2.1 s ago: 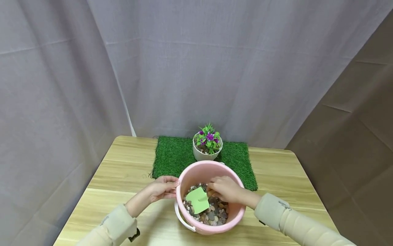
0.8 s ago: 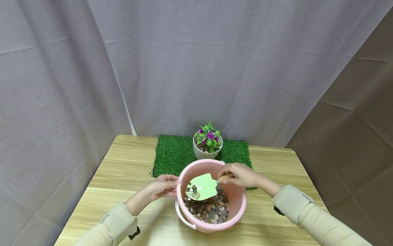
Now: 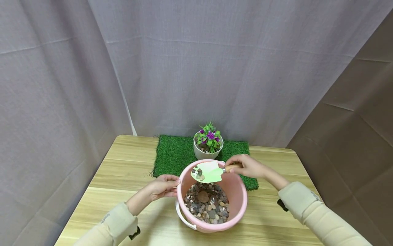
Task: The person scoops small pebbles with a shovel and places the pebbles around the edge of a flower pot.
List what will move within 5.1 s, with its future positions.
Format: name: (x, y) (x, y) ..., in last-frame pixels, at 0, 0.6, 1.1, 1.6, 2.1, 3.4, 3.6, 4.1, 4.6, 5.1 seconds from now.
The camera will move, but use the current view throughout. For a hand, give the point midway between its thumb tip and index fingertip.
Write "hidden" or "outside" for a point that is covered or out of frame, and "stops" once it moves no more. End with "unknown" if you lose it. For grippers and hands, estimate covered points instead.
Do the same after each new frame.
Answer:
small green shovel with wooden handle: (213, 172) (220, 155) (224, 155) (218, 155) (215, 154) (214, 149) (216, 149) (213, 150) (214, 164) (214, 178)
right hand: (233, 168) (239, 155) (242, 154) (235, 155) (230, 155) (231, 151) (232, 151) (230, 151) (235, 162) (235, 174)

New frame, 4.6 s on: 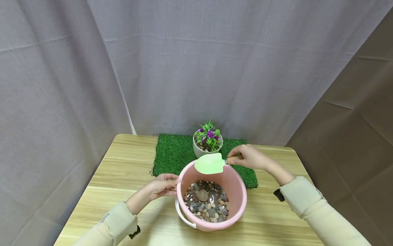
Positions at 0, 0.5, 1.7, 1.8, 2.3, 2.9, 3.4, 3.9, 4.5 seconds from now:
small green shovel with wooden handle: (214, 163) (214, 177) (203, 197) (202, 197) (203, 192) (207, 186) (211, 179) (214, 168) (217, 151)
right hand: (234, 161) (234, 173) (219, 192) (219, 192) (221, 186) (227, 180) (232, 174) (236, 166) (236, 153)

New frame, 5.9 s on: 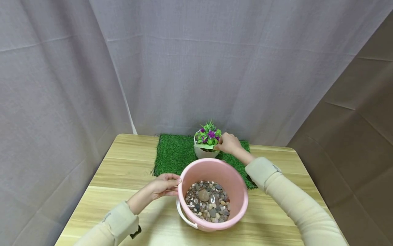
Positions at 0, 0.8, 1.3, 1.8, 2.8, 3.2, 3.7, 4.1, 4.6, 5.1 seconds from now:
small green shovel with wooden handle: (208, 147) (212, 159) (216, 182) (217, 194) (204, 194) (206, 190) (209, 185) (210, 174) (210, 163) (211, 158)
right hand: (225, 148) (231, 158) (236, 176) (232, 186) (224, 189) (227, 184) (230, 179) (231, 172) (230, 164) (230, 158)

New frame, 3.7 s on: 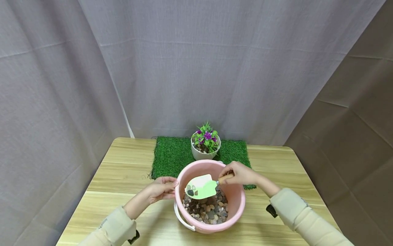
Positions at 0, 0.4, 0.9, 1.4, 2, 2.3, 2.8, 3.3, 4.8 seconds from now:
small green shovel with wooden handle: (206, 186) (207, 175) (207, 164) (207, 159) (207, 153) (207, 151) (205, 148) (205, 149) (211, 193)
right hand: (227, 180) (228, 172) (227, 164) (226, 159) (224, 155) (223, 156) (221, 152) (223, 153) (228, 183)

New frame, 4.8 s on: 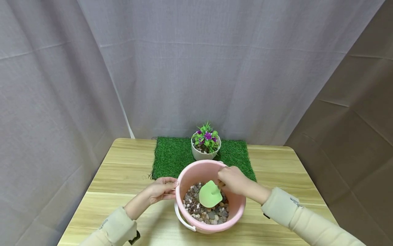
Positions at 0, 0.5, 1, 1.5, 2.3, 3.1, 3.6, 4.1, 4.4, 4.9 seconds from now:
small green shovel with wooden handle: (211, 193) (207, 200) (202, 204) (204, 196) (207, 183) (223, 156) (219, 156) (215, 154) (214, 151) (213, 148)
right hand: (229, 183) (222, 191) (219, 198) (222, 190) (228, 178) (242, 159) (237, 158) (232, 157) (231, 154) (232, 151)

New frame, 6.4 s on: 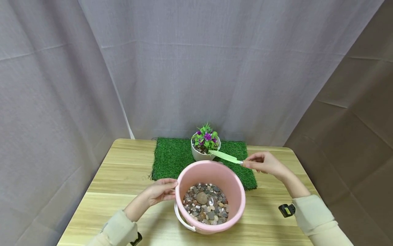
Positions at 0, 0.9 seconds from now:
small green shovel with wooden handle: (230, 159) (246, 173)
left hand: (186, 183) (174, 183)
right hand: (251, 163) (260, 182)

